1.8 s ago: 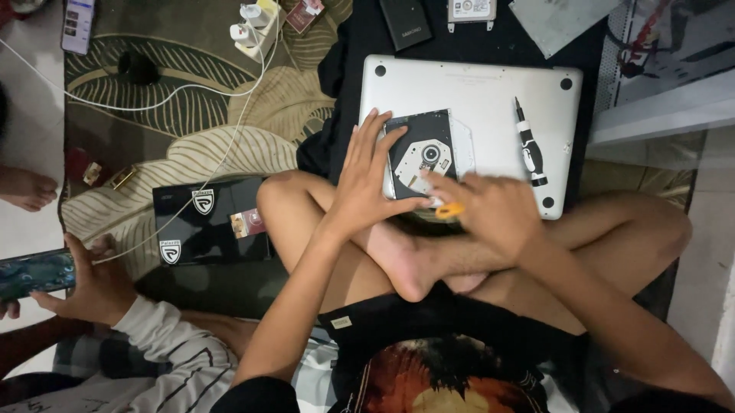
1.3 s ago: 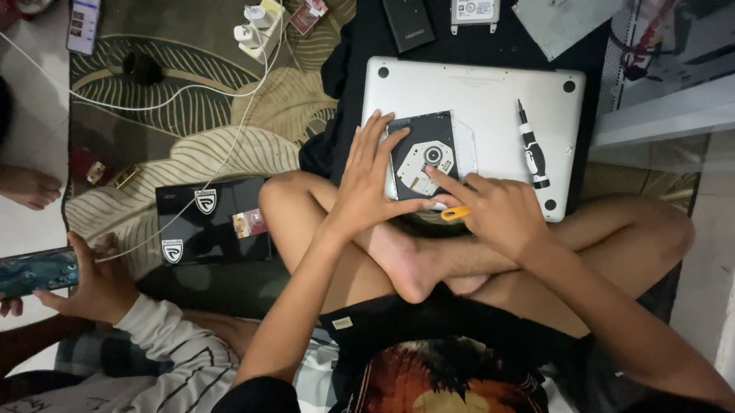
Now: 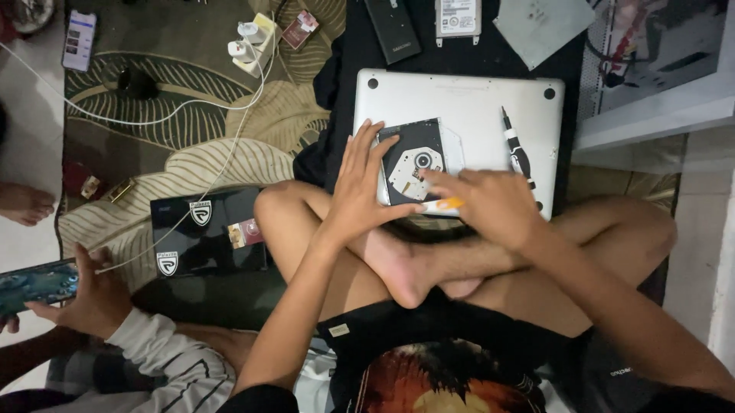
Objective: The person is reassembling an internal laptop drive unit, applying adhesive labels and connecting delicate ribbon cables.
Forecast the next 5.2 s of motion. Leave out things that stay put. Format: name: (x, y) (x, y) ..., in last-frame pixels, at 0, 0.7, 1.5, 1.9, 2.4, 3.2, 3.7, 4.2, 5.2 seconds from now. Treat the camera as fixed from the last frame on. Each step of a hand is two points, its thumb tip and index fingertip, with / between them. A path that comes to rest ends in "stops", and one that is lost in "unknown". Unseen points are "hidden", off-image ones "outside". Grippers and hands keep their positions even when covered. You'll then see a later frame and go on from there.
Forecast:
slim optical disc drive: (419, 163) (425, 158) (434, 150) (437, 153) (437, 157) (433, 156) (422, 129) (414, 125) (423, 130)
small orange brush: (449, 203) (471, 106) stops
left hand: (424, 210)/(398, 136) (425, 206)/(397, 130) (413, 138)/(411, 133) (414, 140)/(417, 134) (413, 144)/(417, 139) (412, 144)/(411, 136) (411, 140)/(386, 120) (372, 129)/(366, 116) (382, 134)/(362, 120)
right hand: (443, 193)/(428, 174) (476, 130)/(474, 118) (470, 147)/(465, 158) (473, 148)/(460, 155) (473, 152)/(459, 155) (474, 149)/(462, 150) (451, 164)/(477, 128) (474, 155)/(480, 142) (508, 147)/(497, 145)

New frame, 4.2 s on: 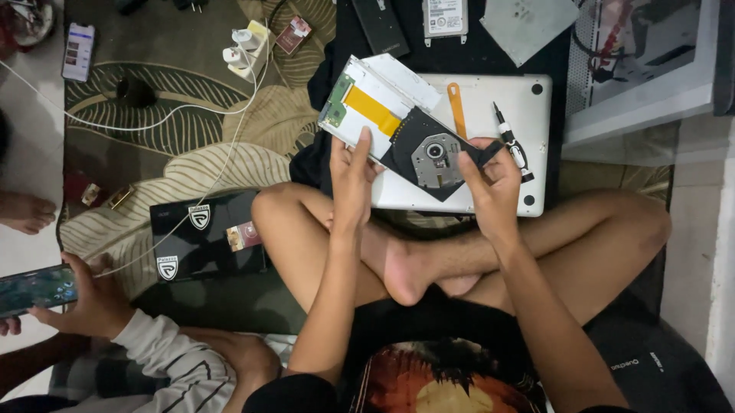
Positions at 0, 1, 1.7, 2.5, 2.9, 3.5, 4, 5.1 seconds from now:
slim optical disc drive: (404, 128) (412, 133) (407, 135) (403, 130) (424, 168) (427, 207) (434, 192) (445, 222)
left hand: (363, 133)/(357, 121) (372, 138)/(353, 125) (370, 134)/(348, 118) (378, 148)/(367, 128) (329, 179)/(345, 146) (384, 211)/(387, 206) (386, 229)/(391, 226) (402, 251)/(404, 240)
right hand: (463, 157)/(469, 144) (495, 148)/(484, 146) (477, 149)/(498, 138) (417, 115)/(423, 85) (426, 148)/(416, 116) (432, 191)/(425, 157) (446, 223)/(453, 208) (443, 281)/(437, 204)

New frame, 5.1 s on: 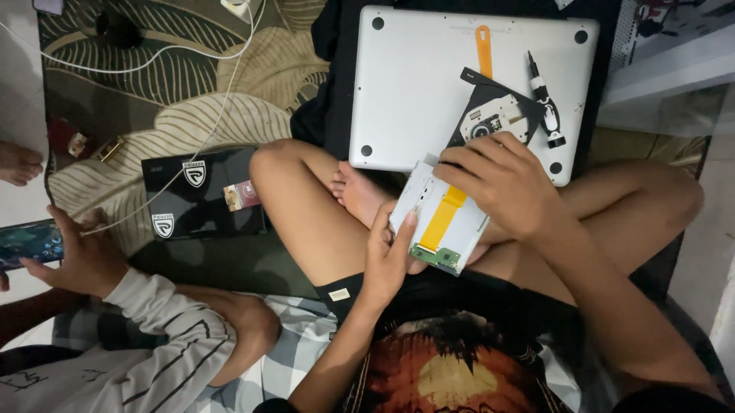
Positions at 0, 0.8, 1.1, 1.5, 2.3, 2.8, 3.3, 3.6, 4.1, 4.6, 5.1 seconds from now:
slim optical disc drive: (458, 186) (468, 193) (466, 188) (466, 187) (462, 181) (465, 167) (467, 168) (463, 169) (466, 170) (468, 169) (473, 163)
left hand: (410, 216)/(413, 205) (419, 220)/(420, 207) (412, 216)/(416, 207) (413, 217)/(417, 205) (424, 201)/(410, 185) (407, 201)/(416, 193) (422, 208)/(430, 195) (420, 210)/(427, 192) (424, 196)/(438, 212) (420, 199)/(429, 214) (422, 200)/(436, 207)
right hand: (452, 249)/(449, 166) (457, 233)/(446, 173) (461, 253)/(448, 175) (450, 252)/(444, 181) (433, 229)/(437, 171) (427, 215)/(432, 183) (426, 222)/(436, 194) (427, 221)/(436, 194) (424, 221)/(435, 193) (427, 221)/(435, 193) (433, 216)/(439, 197)

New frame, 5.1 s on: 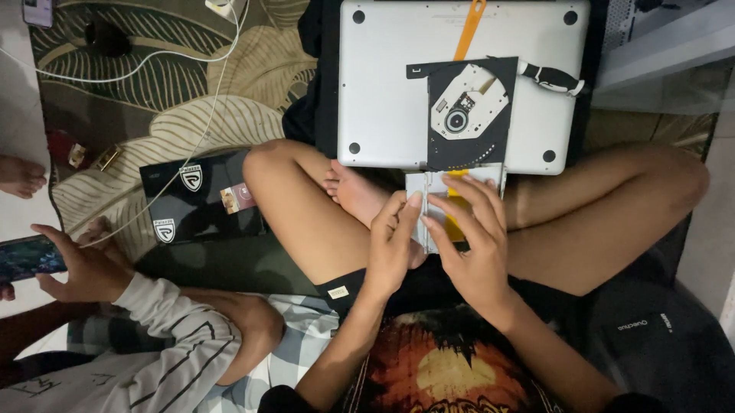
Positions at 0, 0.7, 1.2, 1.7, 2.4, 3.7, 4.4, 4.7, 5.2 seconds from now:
slim optical disc drive: (462, 157) (453, 147) (457, 146) (460, 144) (464, 148) (484, 159) (503, 160) (511, 162) (510, 163)
left hand: (413, 197)/(428, 203) (426, 207)/(425, 181) (429, 208)/(424, 180) (430, 210)/(426, 183) (430, 217)/(430, 196) (442, 218)/(433, 170) (446, 210)/(424, 158) (447, 213)/(427, 153) (444, 207)/(429, 154)
right hand: (423, 214)/(428, 194) (441, 216)/(430, 192) (443, 216)/(430, 190) (435, 221)/(428, 185) (450, 215)/(436, 192) (513, 193)/(517, 168) (511, 208)/(528, 189) (515, 217)/(534, 195) (500, 228)/(534, 205)

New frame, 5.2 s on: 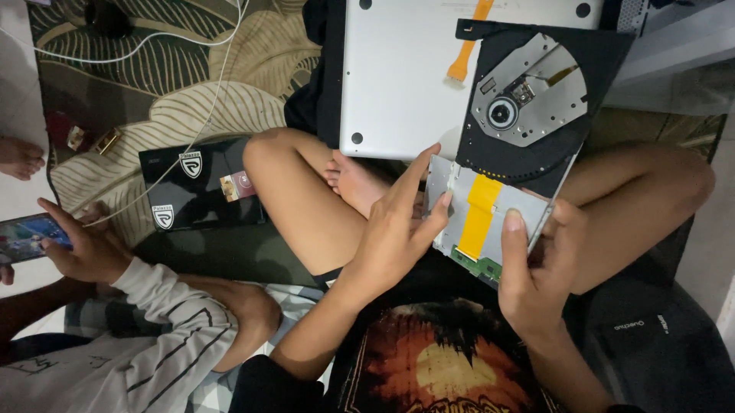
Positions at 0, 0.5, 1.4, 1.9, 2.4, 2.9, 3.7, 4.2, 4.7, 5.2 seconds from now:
slim optical disc drive: (517, 158) (519, 157) (504, 161) (511, 155) (540, 146) (518, 147) (511, 221) (518, 225) stops
left hand: (448, 201)/(434, 147) (451, 194)/(443, 144) (438, 183)/(436, 153) (446, 184)/(436, 138) (444, 209)/(436, 156) (400, 199)/(410, 194) (399, 250)/(419, 244) (399, 248)/(419, 244) (408, 247)/(418, 246) (404, 246)/(399, 255)
right hand: (504, 225)/(540, 203) (501, 224)/(534, 196) (498, 225)/(519, 210) (505, 208)/(526, 192) (531, 195)/(555, 180) (481, 223)/(540, 188) (591, 207)/(650, 200) (619, 188)/(657, 201) (599, 187)/(658, 206) (558, 211)/(653, 215)

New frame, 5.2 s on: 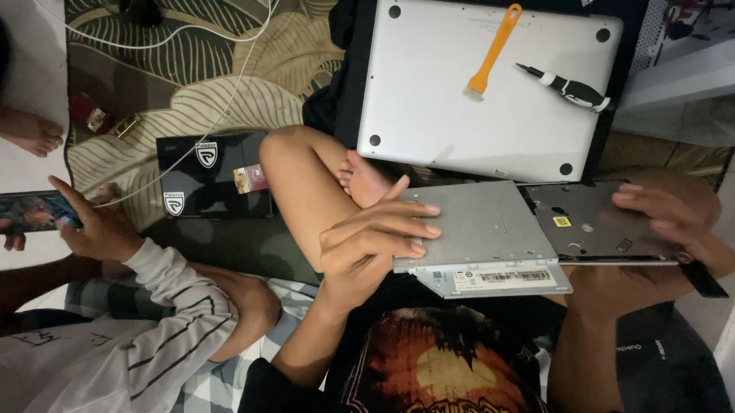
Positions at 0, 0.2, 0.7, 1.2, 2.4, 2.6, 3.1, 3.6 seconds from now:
slim optical disc drive: (535, 233) (535, 233) (534, 237) (544, 252) (475, 205) (476, 211) (478, 227) (472, 220)
left hand: (421, 244)/(416, 252) (419, 246)/(406, 253) (415, 251)/(391, 259) (401, 276)/(395, 276) (397, 203)/(394, 172) (400, 210)/(399, 182) (443, 218)/(441, 207) (429, 197)/(403, 181)
right hand: (571, 221)/(666, 229) (569, 220)/(667, 227) (568, 227)/(665, 234) (695, 292)/(660, 244) (546, 207)/(562, 192) (547, 212)/(564, 196) (528, 218)/(541, 209) (532, 205)/(529, 199)

